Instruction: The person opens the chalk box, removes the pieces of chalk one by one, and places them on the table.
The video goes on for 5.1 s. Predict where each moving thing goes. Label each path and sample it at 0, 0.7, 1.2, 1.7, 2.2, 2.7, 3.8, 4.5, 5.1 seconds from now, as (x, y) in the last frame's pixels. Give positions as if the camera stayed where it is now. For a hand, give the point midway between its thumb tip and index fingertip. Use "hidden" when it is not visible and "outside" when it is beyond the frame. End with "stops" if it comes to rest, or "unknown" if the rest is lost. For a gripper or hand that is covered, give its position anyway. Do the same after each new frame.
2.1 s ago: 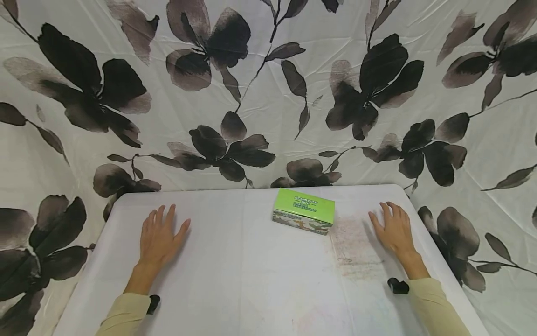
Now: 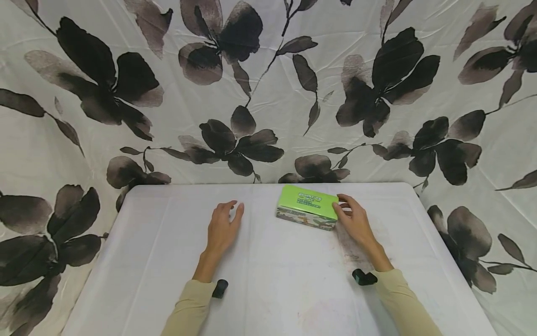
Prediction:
green chalk box: (307, 206) (292, 210) (283, 213) (281, 215) (278, 221) (275, 227) (271, 232) stops
left hand: (233, 203) (247, 202) (249, 200) (246, 204) (243, 211) (239, 217) (243, 228) stops
right hand: (327, 198) (311, 199) (301, 200) (299, 202) (298, 207) (296, 212) (278, 223) (268, 230) (268, 228)

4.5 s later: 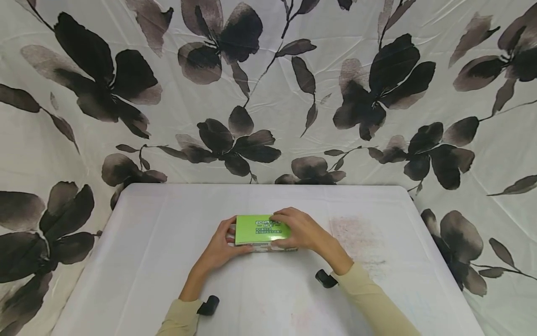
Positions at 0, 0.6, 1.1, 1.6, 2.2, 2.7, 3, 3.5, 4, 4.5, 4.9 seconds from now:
right hand: (264, 231) (264, 228) (265, 224) (289, 213) (289, 210) (287, 206) (286, 206) (286, 209) (289, 210) (290, 221) (284, 230)

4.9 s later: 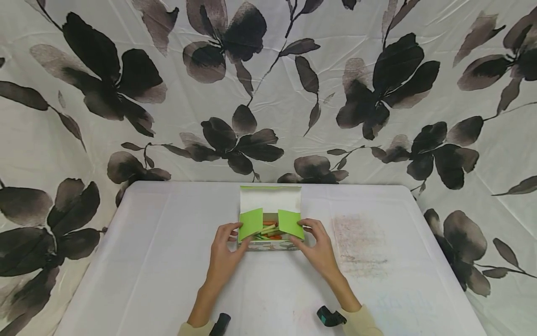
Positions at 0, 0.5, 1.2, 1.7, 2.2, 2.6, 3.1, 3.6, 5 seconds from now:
left hand: (241, 231) (234, 230) (226, 235) (231, 241) (231, 243) (243, 243) (245, 242) stops
right hand: (287, 229) (294, 226) (301, 231) (296, 240) (295, 241) (293, 241) (279, 233) (266, 222) (267, 231)

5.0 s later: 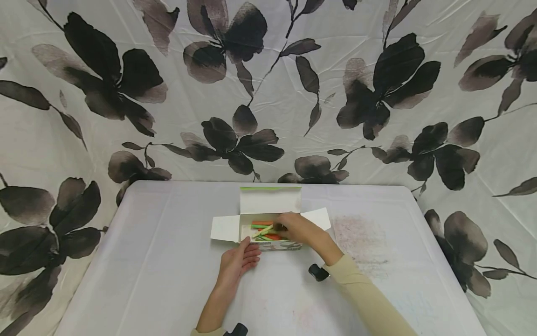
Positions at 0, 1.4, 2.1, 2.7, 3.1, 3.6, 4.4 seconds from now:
olive green chalk stick: (279, 231) (329, 206) (341, 223) (342, 231) stops
right hand: (267, 231) (320, 201) (333, 217) (335, 227) (336, 220) (329, 206) (291, 208)

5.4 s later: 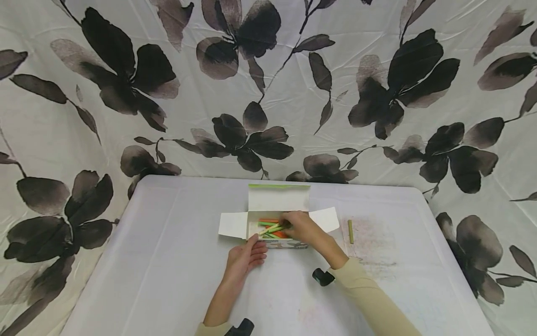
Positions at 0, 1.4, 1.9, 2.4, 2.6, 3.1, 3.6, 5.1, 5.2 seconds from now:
light green chalk stick: (279, 229) (283, 224) (301, 210) (328, 204) (337, 203) (354, 212) (360, 228) (357, 234) (357, 234)
right hand: (274, 227) (276, 223) (292, 210) (319, 202) (330, 201) (345, 210) (352, 225) (338, 203) (333, 201)

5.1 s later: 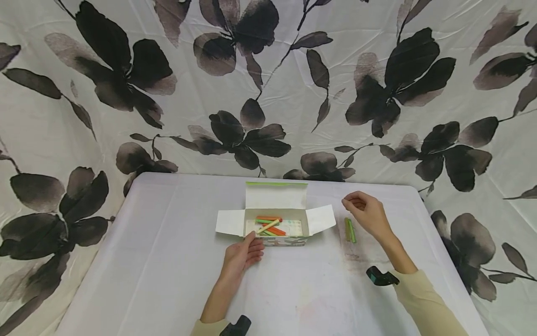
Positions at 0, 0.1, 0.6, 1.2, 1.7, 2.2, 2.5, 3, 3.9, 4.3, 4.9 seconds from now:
pale yellow chalk stick: (268, 226) (268, 226) (268, 226) (268, 226) (268, 226) (265, 228) (264, 230) (266, 222) (302, 208) (320, 204) (350, 208)
right hand: (335, 201) (330, 199) (299, 202) (272, 217) (260, 227) (256, 228) (255, 228) (260, 224) (294, 204) (312, 199) (342, 204)

